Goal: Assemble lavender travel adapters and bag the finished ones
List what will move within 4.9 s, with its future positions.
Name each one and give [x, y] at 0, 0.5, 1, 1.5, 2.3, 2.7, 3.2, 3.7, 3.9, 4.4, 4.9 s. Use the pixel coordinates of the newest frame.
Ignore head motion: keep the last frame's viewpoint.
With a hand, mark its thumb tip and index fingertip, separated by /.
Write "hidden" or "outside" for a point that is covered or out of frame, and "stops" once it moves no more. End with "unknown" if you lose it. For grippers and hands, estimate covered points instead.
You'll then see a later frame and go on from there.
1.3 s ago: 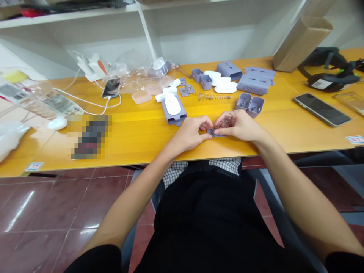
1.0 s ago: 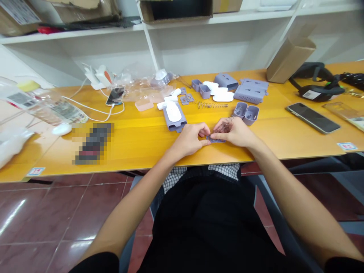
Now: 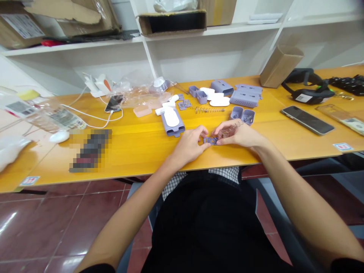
metal coil spring: [227, 131] [226, 131] [226, 131] [225, 130] [225, 127] [223, 124] [223, 128] [221, 128] [220, 128] [221, 123] [217, 123]
right hand: [214, 144]/[215, 137] [213, 143]/[211, 139] [212, 143]/[212, 139] [216, 141]/[213, 135] [218, 140]/[220, 131] [216, 143]/[219, 135] [215, 143]/[217, 137] [212, 142]/[217, 135] [212, 143]/[218, 136] [215, 144]/[217, 136] [214, 144]/[214, 134]

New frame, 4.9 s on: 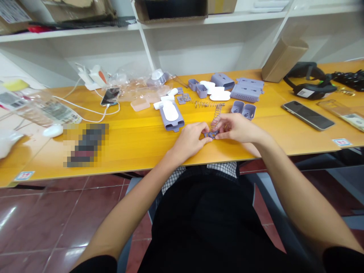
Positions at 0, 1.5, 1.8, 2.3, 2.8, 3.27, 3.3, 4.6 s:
metal coil spring: [217, 118] [212, 122] [216, 122] [210, 119] [215, 119] [220, 118] [218, 118] [200, 123]
right hand: [213, 139]/[213, 129] [215, 137]/[207, 126] [215, 137]/[214, 133] [212, 138]/[208, 129] [218, 139]/[213, 132] stops

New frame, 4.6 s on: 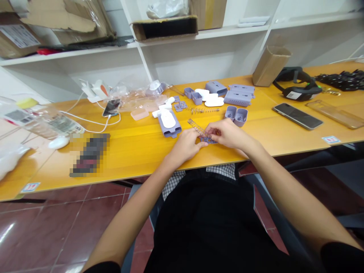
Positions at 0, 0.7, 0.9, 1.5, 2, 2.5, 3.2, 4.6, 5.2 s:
metal coil spring: [197, 129] [196, 129] [196, 129] [197, 129] [198, 128] [198, 124] [197, 126] [204, 125] [205, 125]
left hand: [207, 144]/[207, 139] [205, 143]/[205, 139] [205, 143]/[205, 139] [205, 144]/[206, 140] [206, 143]/[205, 141] [205, 143]/[204, 141] [206, 143]/[202, 146] [207, 147]/[206, 142] [206, 146]/[207, 142]
right hand: [210, 136]/[207, 138] [211, 136]/[209, 138] [211, 136]/[211, 137] [211, 144]/[206, 138] [209, 143]/[209, 138] [208, 145]/[212, 138] [204, 147]/[213, 142] [207, 148]/[209, 140] [209, 148]/[207, 142]

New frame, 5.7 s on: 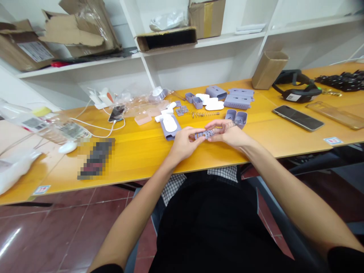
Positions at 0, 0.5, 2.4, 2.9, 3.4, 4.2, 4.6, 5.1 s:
metal coil spring: [208, 134] [209, 142] [208, 132] [206, 133] [208, 125] [209, 128] [205, 134] [206, 134]
right hand: [206, 142]/[206, 131] [202, 135]/[205, 131] [208, 132]/[213, 127] [208, 133]/[213, 127] [209, 130]/[215, 124] [206, 132]/[212, 127] stops

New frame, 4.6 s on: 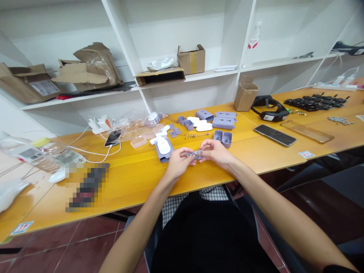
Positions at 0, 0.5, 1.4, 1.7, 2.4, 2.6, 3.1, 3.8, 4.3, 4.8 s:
small lavender plastic plate: [195, 155] [196, 155] [195, 153] [195, 152] [193, 157] [196, 163] stops
metal coil spring: [197, 155] [198, 155] [203, 172] [203, 170] [188, 141] [201, 151] [201, 146] [203, 146] [202, 145] [198, 144]

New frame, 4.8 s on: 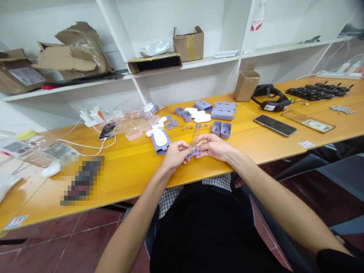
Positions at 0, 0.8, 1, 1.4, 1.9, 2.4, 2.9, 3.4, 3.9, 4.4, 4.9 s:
metal coil spring: [196, 135] [194, 144] [198, 140] [199, 135] [194, 142] [194, 138] [191, 136] [190, 133] [194, 137] [198, 141] [194, 147]
left hand: [197, 148]/[189, 150] [198, 148]/[193, 149] [198, 148]/[193, 148] [197, 147]/[192, 147] [196, 148]/[192, 149] [197, 146]/[192, 147] [198, 146]/[191, 147] [197, 146]/[190, 147] [198, 146]/[192, 146] [194, 149]/[193, 143] [196, 149]/[189, 146]

